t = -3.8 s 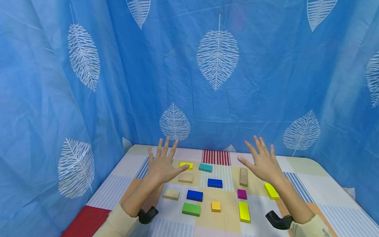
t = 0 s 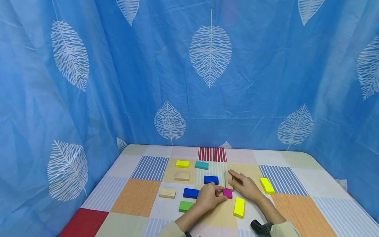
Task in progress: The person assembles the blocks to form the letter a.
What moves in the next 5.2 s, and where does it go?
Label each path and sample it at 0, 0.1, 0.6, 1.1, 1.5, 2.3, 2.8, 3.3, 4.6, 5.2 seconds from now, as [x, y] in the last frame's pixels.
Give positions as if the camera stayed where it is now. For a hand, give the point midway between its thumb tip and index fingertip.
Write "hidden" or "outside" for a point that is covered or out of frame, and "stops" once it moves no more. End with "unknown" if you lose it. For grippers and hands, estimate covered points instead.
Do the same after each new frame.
long yellow block: [239, 207] [239, 207] [239, 207] [239, 207] [239, 207] [239, 207] [239, 207] [239, 207] [229, 207] [230, 207]
left hand: [227, 194] [228, 194] [229, 193] [229, 193] [229, 193] [228, 194] [235, 200] [244, 209] [230, 209] [231, 210]

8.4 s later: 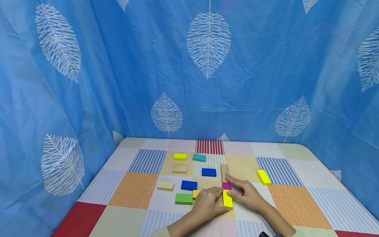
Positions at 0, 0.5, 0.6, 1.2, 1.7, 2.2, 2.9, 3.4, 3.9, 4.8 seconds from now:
blue block: [209, 172] [209, 172] [209, 172] [209, 172] [209, 173] [211, 177] [214, 186] stops
left hand: [229, 200] [229, 200] [229, 200] [228, 195] [211, 170] [212, 178] [215, 186] [216, 186] [213, 173] [200, 156]

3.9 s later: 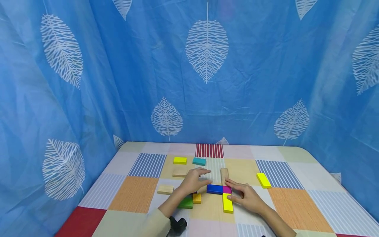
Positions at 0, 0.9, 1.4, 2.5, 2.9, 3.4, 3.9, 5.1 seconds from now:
teal block: [200, 161] [200, 161] [202, 165] [213, 171] stops
left hand: [213, 177] [200, 160] [202, 166] [215, 171] [216, 170] [216, 170] [216, 170] [182, 159]

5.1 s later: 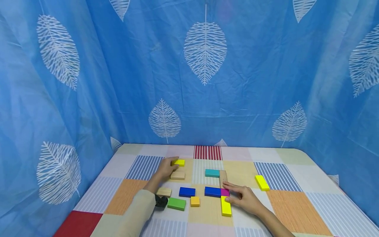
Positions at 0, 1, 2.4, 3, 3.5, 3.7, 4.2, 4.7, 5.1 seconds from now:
yellow block: [179, 163] [197, 171] [202, 171] [203, 169] [201, 169] [200, 170] stops
left hand: [180, 161] [197, 171] [209, 172] [210, 171] [208, 170] [203, 171] [203, 171] [191, 164] [182, 177]

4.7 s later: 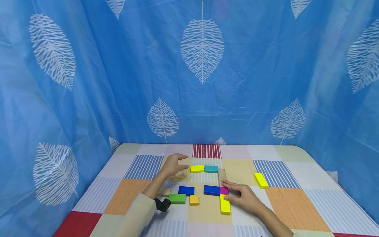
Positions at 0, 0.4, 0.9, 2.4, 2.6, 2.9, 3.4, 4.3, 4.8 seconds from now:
plain wooden block: [177, 174] [178, 174] [186, 184] [196, 189] stops
blue block: [186, 191] [186, 191] [186, 191] [186, 191] [186, 191] [186, 191] [196, 210] [191, 227] [191, 227]
orange square block: [194, 200] [194, 200] [194, 200] [194, 200] [194, 200] [194, 200] [194, 200] outside outside
green block: [177, 199] [177, 199] [177, 199] [177, 199] [177, 199] [177, 199] [177, 199] [177, 199] [168, 219]
left hand: [190, 163] [181, 176] [190, 185] [200, 191] [200, 191] [200, 191] [207, 208] [202, 233] [181, 217]

